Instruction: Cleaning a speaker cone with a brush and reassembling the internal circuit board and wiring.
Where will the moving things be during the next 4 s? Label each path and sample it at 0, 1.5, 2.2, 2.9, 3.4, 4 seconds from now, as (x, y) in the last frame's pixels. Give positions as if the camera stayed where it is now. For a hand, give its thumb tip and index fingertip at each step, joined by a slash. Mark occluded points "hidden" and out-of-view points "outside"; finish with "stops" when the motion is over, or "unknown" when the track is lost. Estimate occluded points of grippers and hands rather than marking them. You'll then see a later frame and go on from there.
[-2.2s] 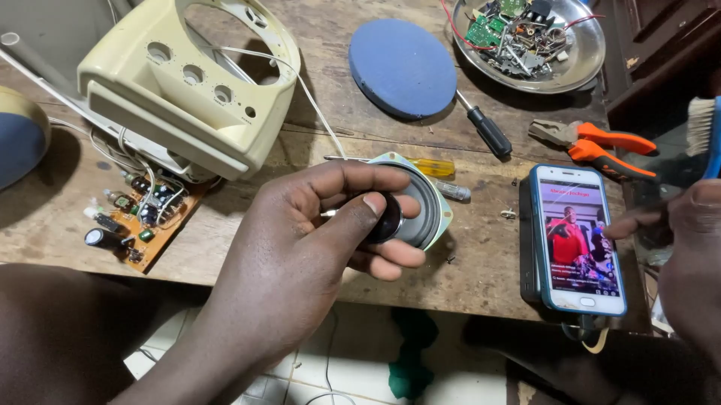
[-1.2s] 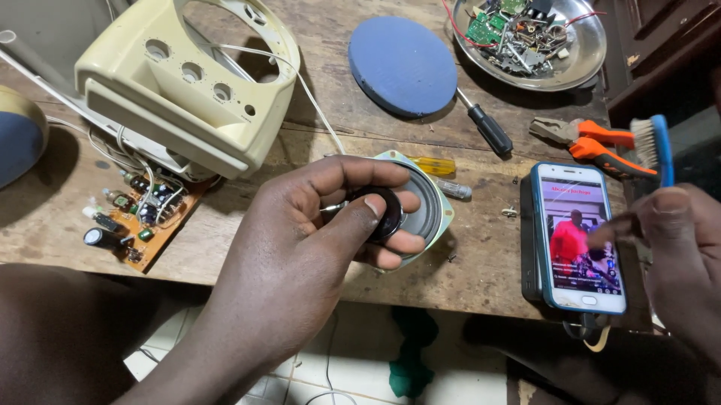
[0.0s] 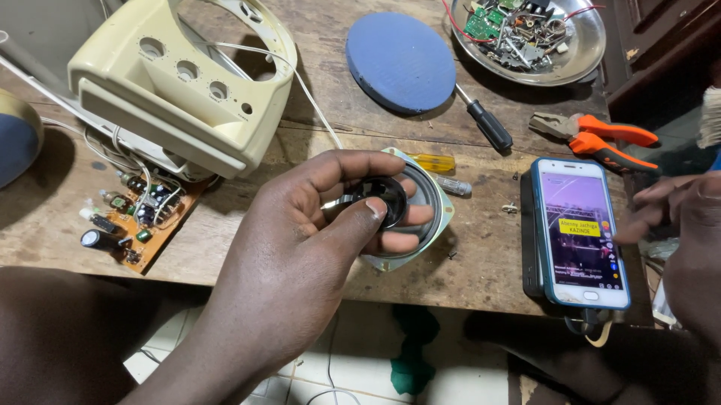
round black speaker dust cap: (384, 201) (376, 195) (377, 197) (380, 199) (377, 193) (399, 214)
blue toothbrush: (715, 159) (715, 154) (702, 159) (697, 162) (703, 162) (705, 157)
left hand: (380, 196)/(405, 171) (387, 204)/(406, 178) (380, 205)/(411, 183) (377, 209)/(416, 181) (390, 211)/(403, 166) (391, 206)/(422, 202)
right hand: (712, 177)/(645, 199) (715, 174)/(645, 189) (698, 182)/(637, 197) (689, 184)/(600, 206) (701, 178)/(615, 204) (704, 173)/(617, 205)

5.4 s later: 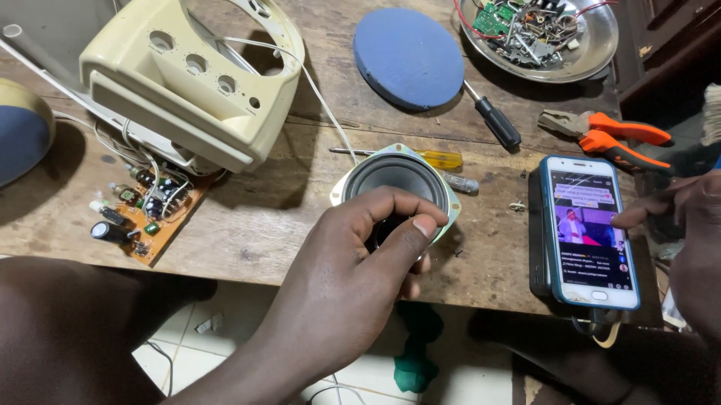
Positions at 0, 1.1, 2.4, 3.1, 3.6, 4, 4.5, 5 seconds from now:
round black speaker dust cap: (393, 228) (426, 235) (401, 207) (405, 209) stops
blue toothbrush: (715, 158) hidden (709, 144) (706, 158) (708, 165) (708, 165) hidden hidden
left hand: (428, 218)/(449, 230) (421, 224)/(449, 215) (397, 212)/(433, 189) (399, 210)/(433, 190) (399, 210)/(434, 190) (405, 209)/(434, 191) stops
right hand: (711, 175)/(663, 199) (662, 256)/(636, 241) (708, 180)/(661, 195) (692, 173)/(613, 207) (696, 185)/(613, 200) (695, 185)/(655, 231) (698, 183)/(627, 228) (709, 184)/(674, 220)

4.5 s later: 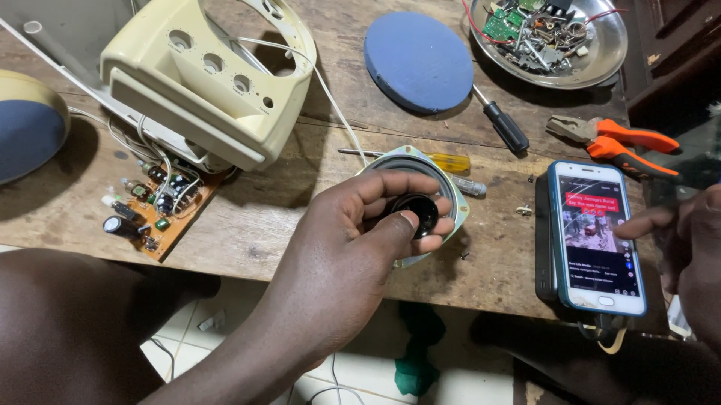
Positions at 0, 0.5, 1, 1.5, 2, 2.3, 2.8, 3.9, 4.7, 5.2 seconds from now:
round black speaker dust cap: (417, 214) (418, 216) (422, 218) (425, 230) (426, 230) (428, 231) (426, 232) (415, 234) (385, 211) (393, 210)
left hand: (417, 210)/(445, 194) (419, 210)/(445, 198) (410, 218)/(450, 200) (416, 223)/(453, 215) (419, 217)/(453, 212) (418, 213)/(453, 209) (420, 212)/(451, 207) (423, 206)/(448, 208) (418, 204)/(433, 197) (410, 209)/(433, 192)
right hand: (708, 193)/(635, 235) (718, 193)/(682, 229) (720, 201)/(692, 209) outside/(679, 215) outside/(682, 210) (711, 201)/(676, 208) (676, 231)/(654, 217) (705, 242)/(674, 208) (709, 220)/(679, 203) (691, 249)/(677, 206)

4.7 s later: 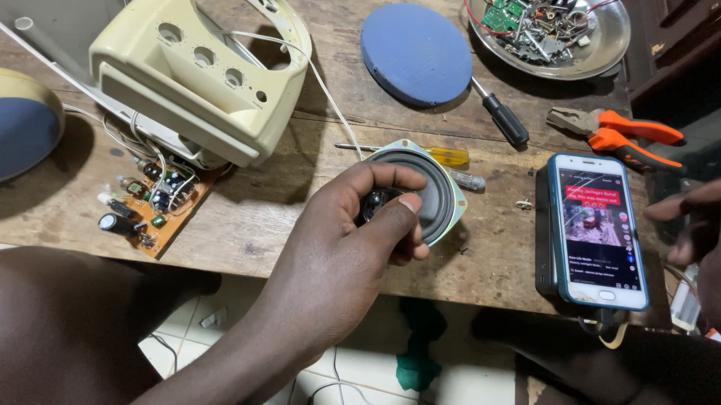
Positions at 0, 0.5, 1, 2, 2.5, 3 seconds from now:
round black speaker dust cap: (380, 206) (388, 204) (398, 211) (415, 219) (426, 219) (425, 221)
left hand: (413, 198)/(428, 191) (405, 203)/(429, 186) (406, 208)/(434, 194) (400, 213)/(437, 200) (413, 203)/(441, 197) (411, 203)/(442, 200)
right hand: (713, 212)/(682, 196) (694, 243)/(680, 199) (682, 229)/(659, 210) (688, 223)/(656, 212) (712, 248)/(662, 208) (688, 218)/(657, 215)

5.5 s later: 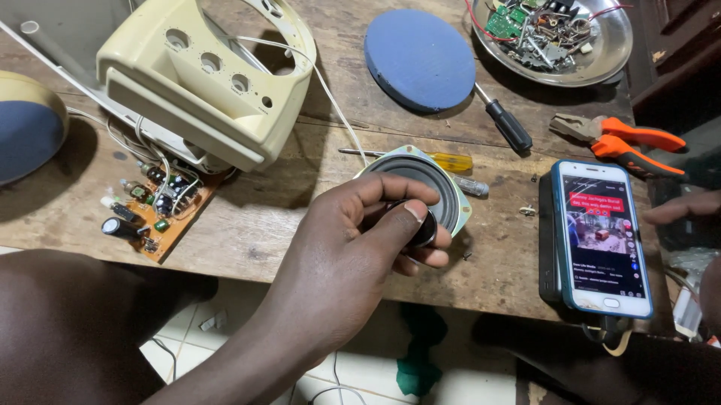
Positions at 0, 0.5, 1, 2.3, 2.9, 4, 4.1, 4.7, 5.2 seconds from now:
round black speaker dust cap: (421, 227) (419, 221) (420, 220) (412, 202) (411, 198) (413, 212) (409, 208) (408, 201) (401, 200)
blue toothbrush: hidden hidden hidden (436, 239) (436, 246) (428, 259) (428, 253) (441, 246) (427, 251)
left hand: (418, 202)/(440, 203) (414, 206)/(441, 201) (413, 207)/(441, 201) (397, 215)/(437, 185) (395, 212)/(431, 172) (402, 203)/(434, 186) (399, 196)/(433, 182) (388, 197)/(428, 169) (376, 192)/(421, 168)
right hand: (711, 249)/(657, 216) (677, 238)/(655, 216) (720, 237)/(659, 213) (447, 270)/(423, 246) (446, 276)/(429, 239) (437, 284)/(417, 244) (439, 280)/(419, 242) (453, 276)/(430, 249) (440, 279)/(421, 252)

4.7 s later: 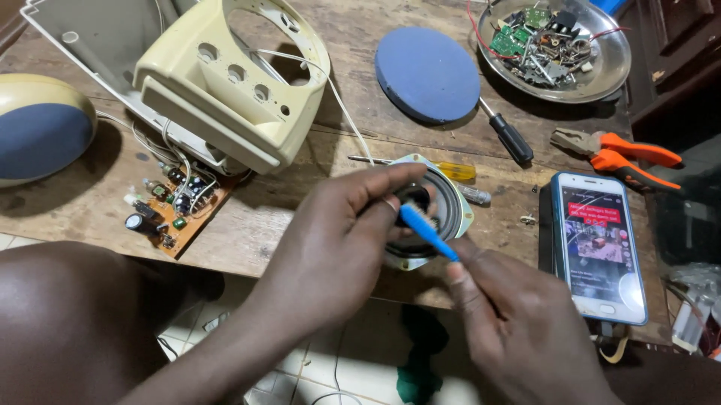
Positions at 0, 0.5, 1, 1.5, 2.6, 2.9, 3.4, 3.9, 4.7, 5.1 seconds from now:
round black speaker dust cap: (411, 202) (405, 200) (410, 202) (413, 195) (391, 171) (413, 209) (410, 203) (398, 189) (416, 220) (369, 167)
blue toothbrush: (442, 246) (428, 250) (469, 234) (456, 238) (444, 246) (464, 234) (463, 236) (452, 244) (461, 240) (444, 251)
left hand: (393, 198)/(431, 173) (382, 193)/(424, 172) (413, 191)/(428, 177) (420, 197)/(425, 164) (390, 169)/(380, 160) (435, 218)/(436, 198) (429, 205)/(432, 187) (410, 193)/(417, 171) (435, 217)/(430, 203) (370, 163)/(379, 142)
right hand: (452, 274)/(431, 249) (440, 277)/(422, 251) (472, 264)/(445, 263) (458, 267)/(434, 289) (448, 279)/(423, 296) (463, 266)/(438, 286) (463, 267)/(437, 287) (452, 278)/(427, 294) (462, 272)/(432, 286) (447, 283)/(421, 299)

